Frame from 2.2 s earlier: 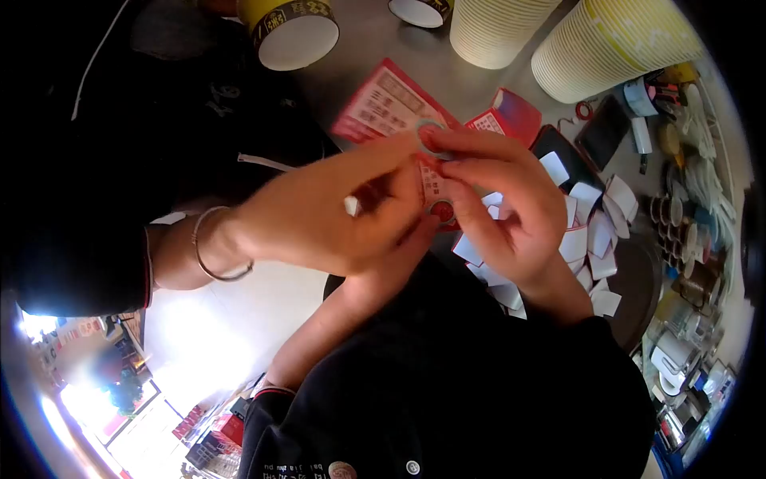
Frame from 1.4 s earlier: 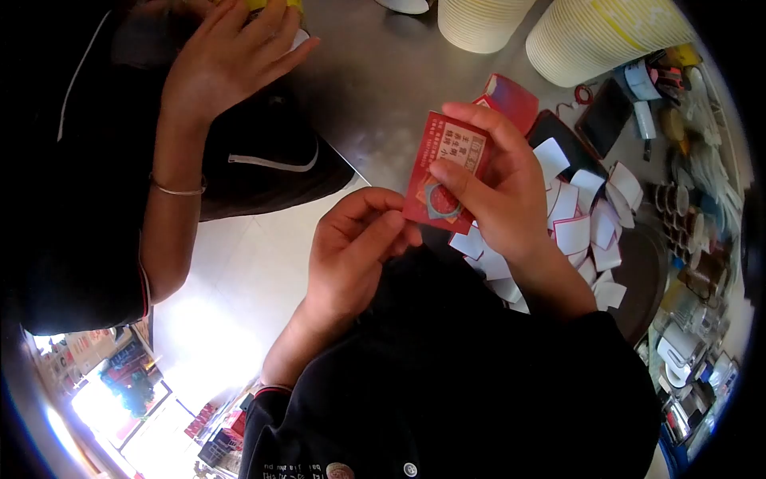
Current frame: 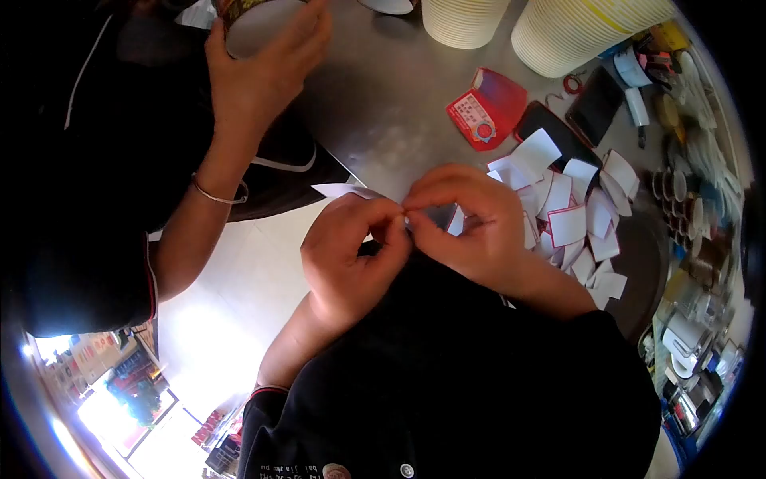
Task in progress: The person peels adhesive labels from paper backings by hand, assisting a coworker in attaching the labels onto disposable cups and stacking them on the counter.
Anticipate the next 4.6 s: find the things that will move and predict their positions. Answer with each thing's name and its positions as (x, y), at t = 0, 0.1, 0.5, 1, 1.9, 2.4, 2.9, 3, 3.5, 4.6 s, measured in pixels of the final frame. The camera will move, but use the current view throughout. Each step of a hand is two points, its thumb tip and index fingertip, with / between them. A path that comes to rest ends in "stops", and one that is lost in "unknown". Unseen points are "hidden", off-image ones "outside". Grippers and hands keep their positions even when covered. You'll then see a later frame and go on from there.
red printed adhesive label: (353, 193) (380, 190) (542, 100) (479, 86) hidden hidden hidden hidden hidden hidden
red printed adhesive label: hidden hidden hidden hidden (391, 155) (421, 240) (521, 106) (504, 98) (333, 149) (535, 141)
white backing paper: hidden hidden (487, 180) (500, 159) hidden hidden hidden hidden hidden hidden
left hand: (394, 218)/(394, 214) (397, 222)/(398, 219) (452, 194)/(448, 187) (458, 142)/(445, 101) (401, 178)/(368, 120) (343, 276)/(362, 262) (418, 174)/(433, 162) (396, 164)/(410, 153) (299, 186)/(304, 184) (462, 159)/(451, 135)
right hand: (418, 220)/(415, 206) (434, 209)/(436, 200) (587, 125)/(597, 114) (528, 108)/(543, 98) (402, 147)/(424, 87) (386, 235)/(460, 109) (482, 109)/(534, 26) (460, 100)/(514, 15) (351, 139)/(373, 74) (589, 184)/(598, 173)

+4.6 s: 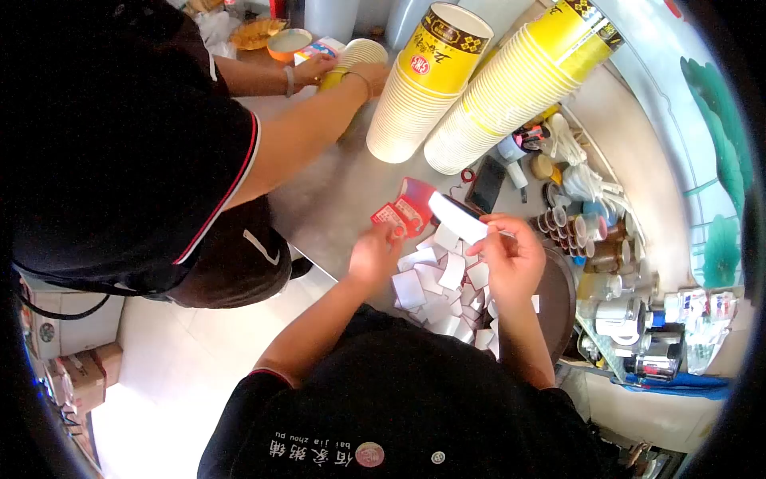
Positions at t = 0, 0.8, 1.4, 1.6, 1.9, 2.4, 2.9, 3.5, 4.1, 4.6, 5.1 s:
red printed adhesive label: (457, 218) (423, 219) (380, 191) (387, 205) (391, 220) (367, 226) hidden hidden hidden hidden hidden
red printed adhesive label: (389, 220) (363, 230) (330, 264) (337, 268) (351, 264) (367, 255) (388, 243) (397, 243) (334, 243) (331, 249) (332, 255)
left hand: (401, 244)/(391, 228) (365, 250)/(344, 222) (339, 276)/(318, 250) (344, 281)/(323, 254) (353, 278)/(335, 256) (356, 265)/(341, 240) (376, 268)/(367, 246) (354, 270)/(359, 268) (358, 273)/(361, 272) (361, 278)/(361, 279) (366, 278)/(366, 280)
right hand: (487, 230)/(490, 224) (441, 231)/(444, 220) (418, 218)/(426, 209) (424, 232)/(435, 224) (427, 249)/(438, 242) (401, 252)/(411, 241) (390, 243)/(401, 209) (396, 244)/(404, 215) (370, 284)/(373, 270) stops

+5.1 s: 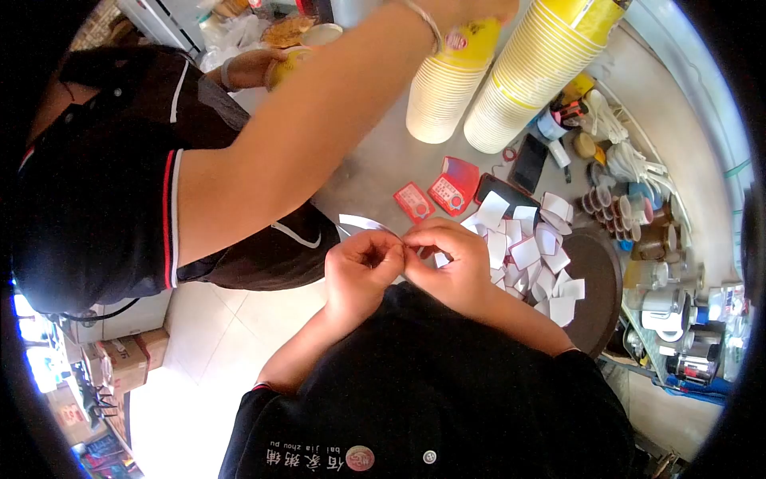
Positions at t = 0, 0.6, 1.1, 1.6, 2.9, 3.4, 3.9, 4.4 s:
red printed adhesive label: (365, 224) (452, 212) (416, 162) hidden hidden hidden hidden hidden
red printed adhesive label: (414, 202) (414, 202) (414, 202) (413, 208) (438, 226) (372, 232) (456, 228) (442, 184)
left hand: (399, 247)/(399, 249) (396, 250)/(397, 251) (392, 213)/(399, 203) (421, 220)/(410, 193) (407, 264)/(414, 259) (405, 263)/(407, 260) (403, 260)/(402, 258) (440, 203)/(425, 190)
right hand: (405, 255)/(408, 241) (469, 204)/(470, 198) (451, 187)/(455, 173) (439, 211)/(448, 179) (435, 225)/(448, 189) (417, 269)/(417, 256) (476, 225)/(479, 216) (482, 202)/(485, 190)

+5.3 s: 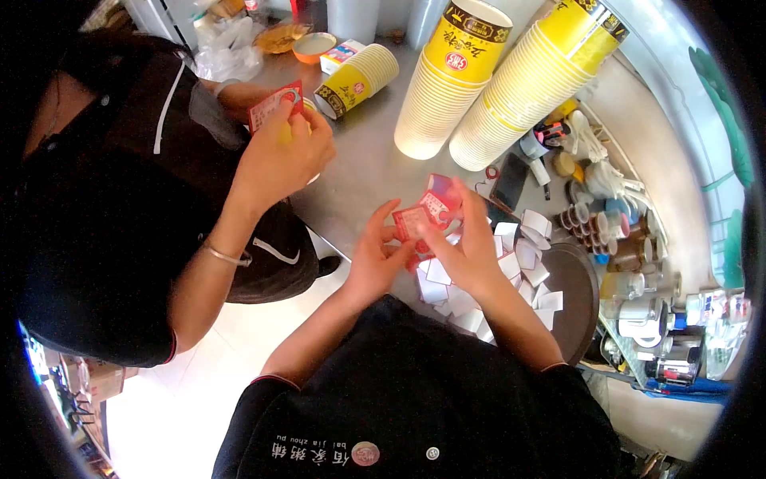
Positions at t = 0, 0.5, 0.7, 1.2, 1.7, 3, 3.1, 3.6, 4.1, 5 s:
red printed adhesive label: (415, 226) (440, 233) (441, 233) (419, 238) (379, 247) (437, 189) (403, 188) hidden hidden hidden
red printed adhesive label: hidden hidden hidden hidden hidden hidden (409, 229) (402, 250) (444, 235) (415, 264)
left hand: (413, 245)/(396, 202) (411, 271)/(416, 265) (412, 271)/(416, 266) (403, 268)/(406, 265) (406, 275)/(405, 268) (396, 216)/(410, 212) (417, 211)/(425, 217) (411, 259)/(391, 220) (422, 272)/(425, 265) (413, 272)/(414, 267)
right hand: (430, 225)/(448, 191) (436, 233)/(449, 199) (438, 232)/(452, 201) (421, 269)/(423, 254) (423, 270)/(420, 263) (465, 213)/(471, 201) (455, 217)/(461, 205) (428, 240)/(439, 215) (454, 228)/(456, 222) (427, 274)/(425, 259)

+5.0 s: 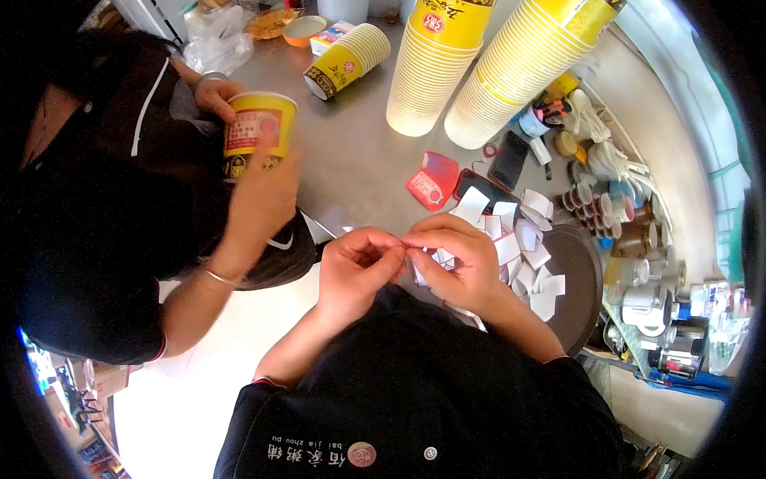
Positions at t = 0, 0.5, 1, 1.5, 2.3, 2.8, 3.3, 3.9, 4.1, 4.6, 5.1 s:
red printed adhesive label: (401, 243) (363, 235) (476, 164) (443, 172) (367, 174) (321, 170) hidden hidden hidden hidden hidden
red printed adhesive label: hidden hidden hidden hidden (372, 207) (369, 202) (367, 195) (401, 173) (400, 168) (402, 169) (376, 189)
left hand: (399, 252)/(401, 247) (399, 255)/(396, 254) (415, 244)/(410, 243) (421, 202)/(404, 175) (365, 218)/(361, 203) (353, 206)/(363, 187) (354, 202)/(344, 176) (368, 203)/(376, 198) (361, 202)/(369, 200) (362, 207)/(367, 203) (358, 210)/(360, 208)
right hand: (413, 253)/(410, 237) (413, 252)/(412, 241) (510, 193)/(515, 183) (477, 201)/(480, 191) (407, 197)/(405, 189) (363, 191)/(362, 182) (396, 192)/(400, 164) (403, 151)/(412, 148) (406, 146)/(415, 142) (408, 148)/(420, 139) (390, 165)/(406, 143)

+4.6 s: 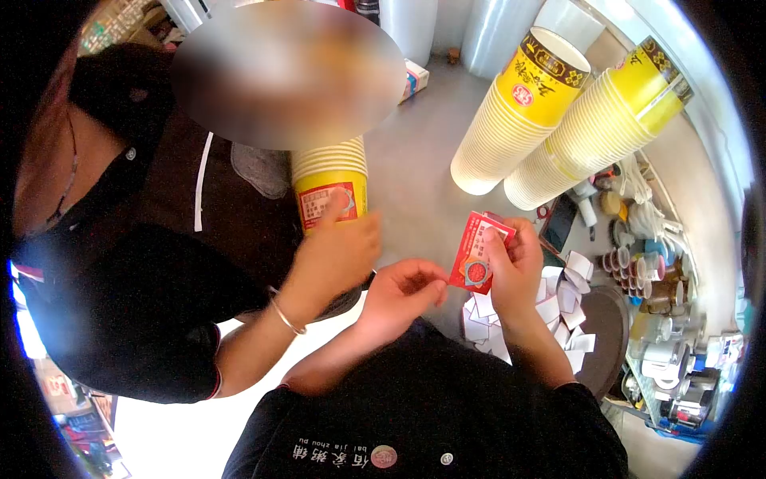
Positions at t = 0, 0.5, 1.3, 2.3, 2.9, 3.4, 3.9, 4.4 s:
red printed adhesive label: (480, 253) (455, 269) (532, 244) (494, 238) (459, 239) (440, 244) hidden hidden
left hand: (441, 285)/(444, 281) (436, 287)/(438, 284) (443, 295)/(444, 291) (480, 262)/(482, 254) (498, 253)/(494, 235) (452, 282)/(456, 261) (477, 286)/(468, 243) (459, 286)/(452, 270)
right hand: (487, 233)/(498, 223) (469, 247)/(486, 228) (552, 249)/(551, 249) (525, 263)/(524, 260) (491, 270)/(492, 263) (477, 273)/(479, 266) (467, 280)/(478, 255) (481, 268)/(481, 262)

